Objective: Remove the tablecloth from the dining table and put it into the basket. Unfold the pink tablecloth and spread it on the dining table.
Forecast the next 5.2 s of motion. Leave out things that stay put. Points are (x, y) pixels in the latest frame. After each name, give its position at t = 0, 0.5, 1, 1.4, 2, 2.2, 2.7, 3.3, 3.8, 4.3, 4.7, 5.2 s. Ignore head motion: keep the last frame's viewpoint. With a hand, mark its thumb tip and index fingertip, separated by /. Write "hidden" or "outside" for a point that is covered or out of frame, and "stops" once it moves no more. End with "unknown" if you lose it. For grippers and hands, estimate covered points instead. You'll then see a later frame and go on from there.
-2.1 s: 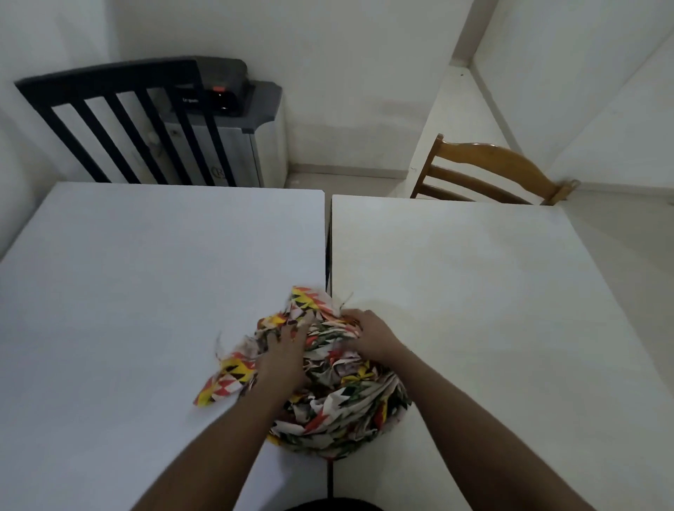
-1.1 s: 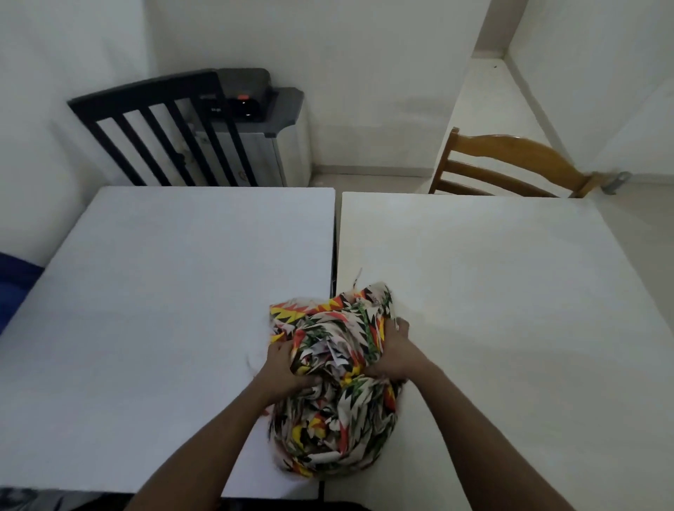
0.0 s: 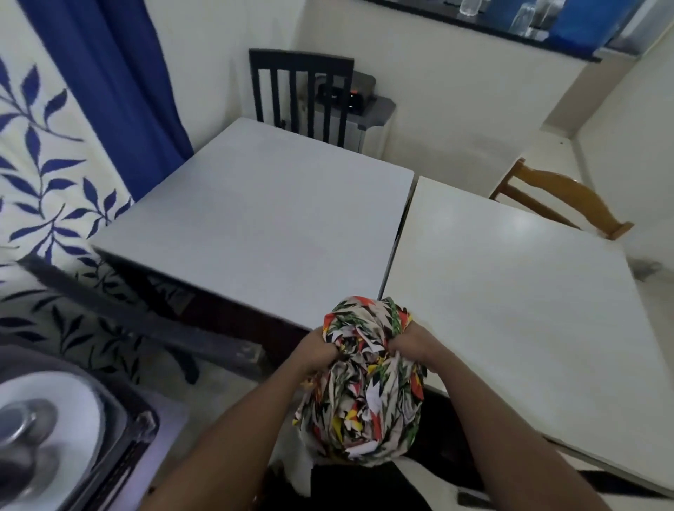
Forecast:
multicolored patterned tablecloth: (363, 381) (320, 501) outside outside outside outside outside outside stops
left hand: (347, 353)/(346, 344) outside/(278, 490) outside outside outside outside outside outside outside outside outside outside
right hand: (394, 356)/(398, 346) (339, 474)/(323, 458) outside outside outside outside outside outside outside outside outside outside

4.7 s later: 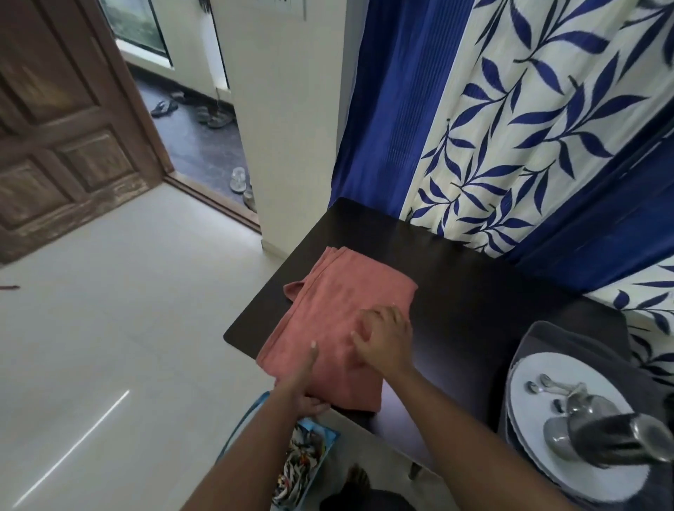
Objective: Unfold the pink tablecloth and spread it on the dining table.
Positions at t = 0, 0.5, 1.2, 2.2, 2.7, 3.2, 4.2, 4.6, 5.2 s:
pink tablecloth: (337, 325) (338, 323) (353, 328) outside hidden hidden hidden hidden hidden
left hand: (322, 342)/(303, 379) (311, 335)/(289, 360) (325, 331)/(318, 335) outside unknown
right hand: (355, 333)/(364, 318) (355, 300)/(412, 307) (385, 328)/(404, 334) outside unknown

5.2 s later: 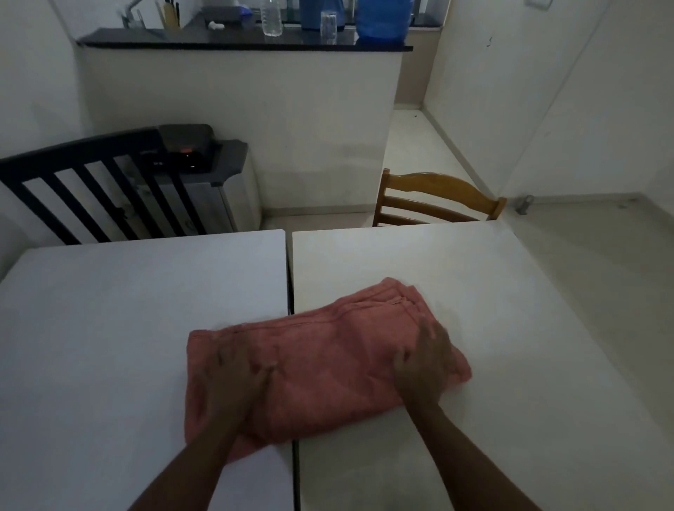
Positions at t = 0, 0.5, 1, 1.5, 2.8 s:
pink tablecloth: (324, 367) (325, 369) (321, 366) (319, 321) (327, 382)
left hand: (277, 361)/(239, 337) (296, 389)/(256, 347) (214, 367)/(188, 360) (222, 291)/(225, 278) (289, 415)/(247, 367)
right hand: (402, 347)/(427, 321) (360, 367)/(381, 331) (312, 357)/(293, 293) (348, 271)/(347, 273) (424, 382)/(459, 364)

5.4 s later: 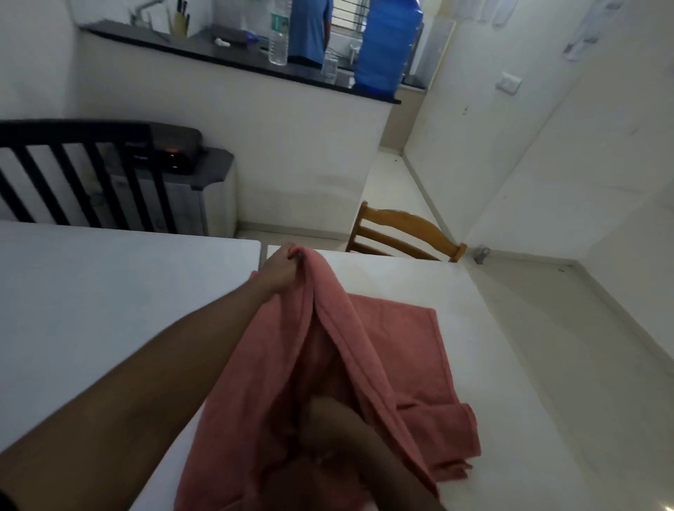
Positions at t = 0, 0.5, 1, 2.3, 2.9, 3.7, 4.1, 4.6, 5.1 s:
pink tablecloth: (332, 385) (190, 389) (167, 428) (185, 404) (185, 421) (199, 402) (209, 373) (210, 371) (188, 386)

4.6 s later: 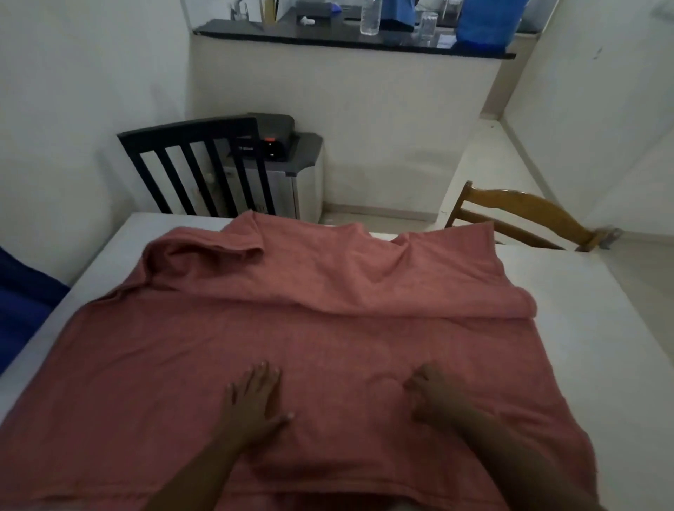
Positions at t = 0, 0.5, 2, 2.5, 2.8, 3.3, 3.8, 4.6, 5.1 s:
pink tablecloth: (321, 358) (305, 371) (342, 335) (358, 344) (368, 350) (388, 360) (396, 363) (379, 373) (388, 382)
left hand: (292, 412)/(271, 365) outside/(286, 450) (312, 410)/(274, 350) unknown
right hand: (413, 418)/(407, 387) (335, 509)/(314, 467) (402, 301)/(424, 281) unknown

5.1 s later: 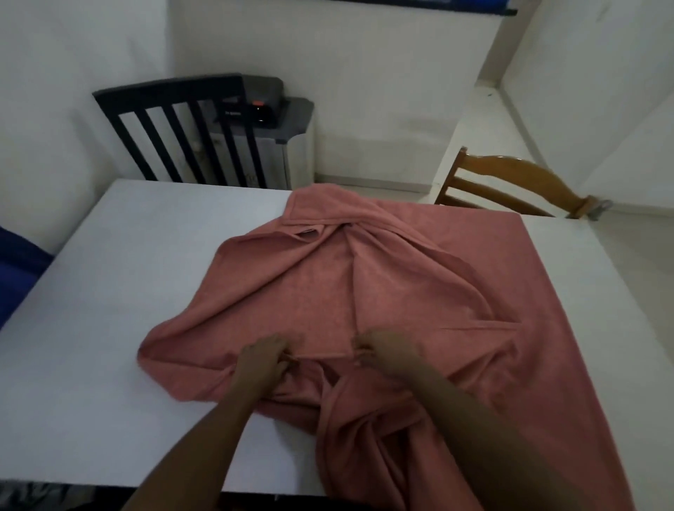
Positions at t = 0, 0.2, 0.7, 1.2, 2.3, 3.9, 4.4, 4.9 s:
pink tablecloth: (379, 342) (371, 343) (358, 330) (404, 336) (407, 314) (399, 272) (436, 264) (440, 279)
left hand: (290, 366)/(284, 356) (256, 348)/(251, 350) (398, 376)/(384, 340) (411, 366)/(396, 349) (426, 308)/(408, 281) (412, 276)/(390, 264) (442, 296)/(399, 249) (408, 304)/(397, 250)
right hand: (356, 362)/(355, 348) (424, 345)/(430, 340) (523, 376)/(527, 372) outside (440, 261)/(442, 262) (547, 227)/(570, 219) (613, 248)/(614, 251) (598, 319)/(637, 331)

